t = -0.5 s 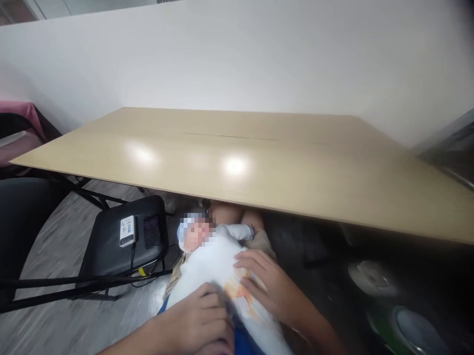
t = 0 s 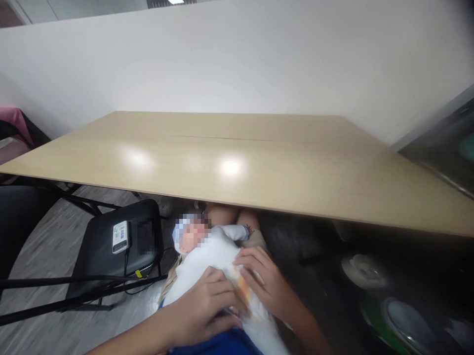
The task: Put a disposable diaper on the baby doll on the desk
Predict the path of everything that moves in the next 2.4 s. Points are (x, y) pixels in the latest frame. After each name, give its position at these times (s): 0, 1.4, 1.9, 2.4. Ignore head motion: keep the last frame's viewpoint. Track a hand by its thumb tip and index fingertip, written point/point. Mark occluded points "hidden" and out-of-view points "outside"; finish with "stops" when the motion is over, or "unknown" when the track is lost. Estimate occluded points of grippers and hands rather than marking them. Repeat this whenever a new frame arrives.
baby doll in white outfit: (221, 274) (221, 274) (203, 264) (198, 263)
white disposable diaper: (241, 291) hidden hidden (264, 271)
left hand: (245, 329)/(245, 322) (273, 304)/(271, 271) (250, 321)/(255, 279) (226, 312)/(239, 277)

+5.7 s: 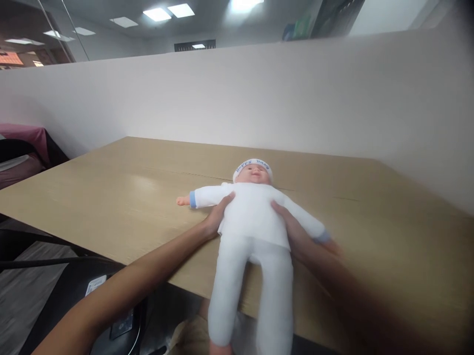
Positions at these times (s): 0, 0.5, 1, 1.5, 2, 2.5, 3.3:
baby doll in white outfit: hidden (250, 200) (245, 180) (242, 178) (243, 177) (244, 176) (240, 178)

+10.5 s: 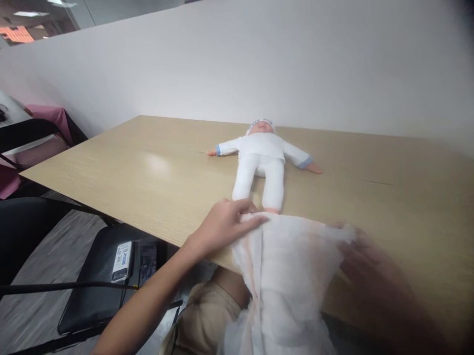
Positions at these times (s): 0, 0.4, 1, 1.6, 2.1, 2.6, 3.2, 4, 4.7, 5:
baby doll in white outfit: (261, 155) (261, 155) (261, 155) (261, 155) (266, 152) (266, 135) (268, 138) (266, 139) (266, 142) (267, 146)
white disposable diaper: (285, 291) (281, 282) (261, 279) (263, 274) (259, 268) (256, 250) (250, 220) (251, 196) (255, 195) (255, 195)
left hand: (267, 218)/(254, 220) (264, 217)/(253, 219) (254, 200)/(249, 203) (243, 209)/(283, 214) (282, 209)/(288, 211) (302, 165)/(298, 156) (300, 125)/(297, 122) (295, 127)/(294, 121) (297, 146)/(294, 140) (297, 163)/(295, 153)
right hand: (325, 239)/(327, 232) (328, 231)/(341, 229) (247, 264)/(244, 234) (244, 265)/(241, 233) (243, 262)/(240, 230) (244, 220)/(242, 200) (237, 190)/(241, 175) (241, 173)/(246, 160) (297, 188)/(291, 188) (305, 186)/(305, 179)

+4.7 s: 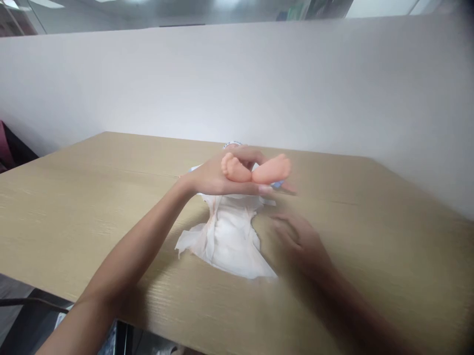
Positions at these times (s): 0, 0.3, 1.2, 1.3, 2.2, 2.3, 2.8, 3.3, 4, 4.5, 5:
baby doll in white outfit: (238, 176) (240, 180) (233, 182) (233, 182) (234, 183) (235, 183) (235, 192) stops
white disposable diaper: (231, 235) (231, 235) (231, 235) (231, 235) (230, 233) (232, 234) (237, 243) (240, 238) (239, 199) (237, 205) (242, 207)
left hand: (270, 194)/(266, 184) (272, 212)/(269, 197) (201, 247)/(212, 239) (199, 256)/(213, 240) (203, 257)/(217, 242) (204, 261)/(218, 244) (194, 295)/(221, 260) (216, 254)/(225, 238) (228, 172)/(221, 182) (227, 176)/(227, 185) (242, 175)/(247, 176)
right hand: (275, 222)/(269, 219) (282, 223)/(281, 214) (277, 239)/(261, 237) (276, 240)/(260, 237) (267, 254)/(246, 234) (267, 251)/(249, 236) (279, 255)/(266, 252) (280, 243)/(267, 240) (262, 187)/(264, 197) unknown

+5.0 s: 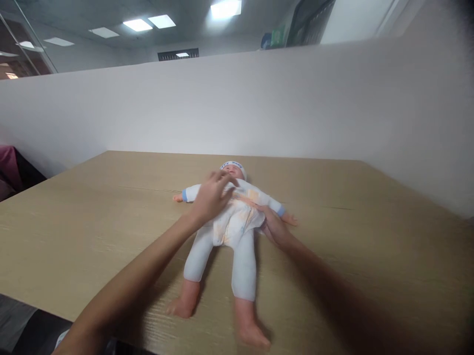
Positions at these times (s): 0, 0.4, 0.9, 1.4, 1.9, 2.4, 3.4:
left hand: (232, 188)/(237, 188) (252, 208)/(256, 205) (261, 220)/(256, 190) (257, 223)/(257, 185) (223, 212)/(226, 193) (207, 205)/(204, 202) (208, 205)/(206, 201)
right hand: (253, 206)/(246, 202) (255, 208)/(255, 209) unknown

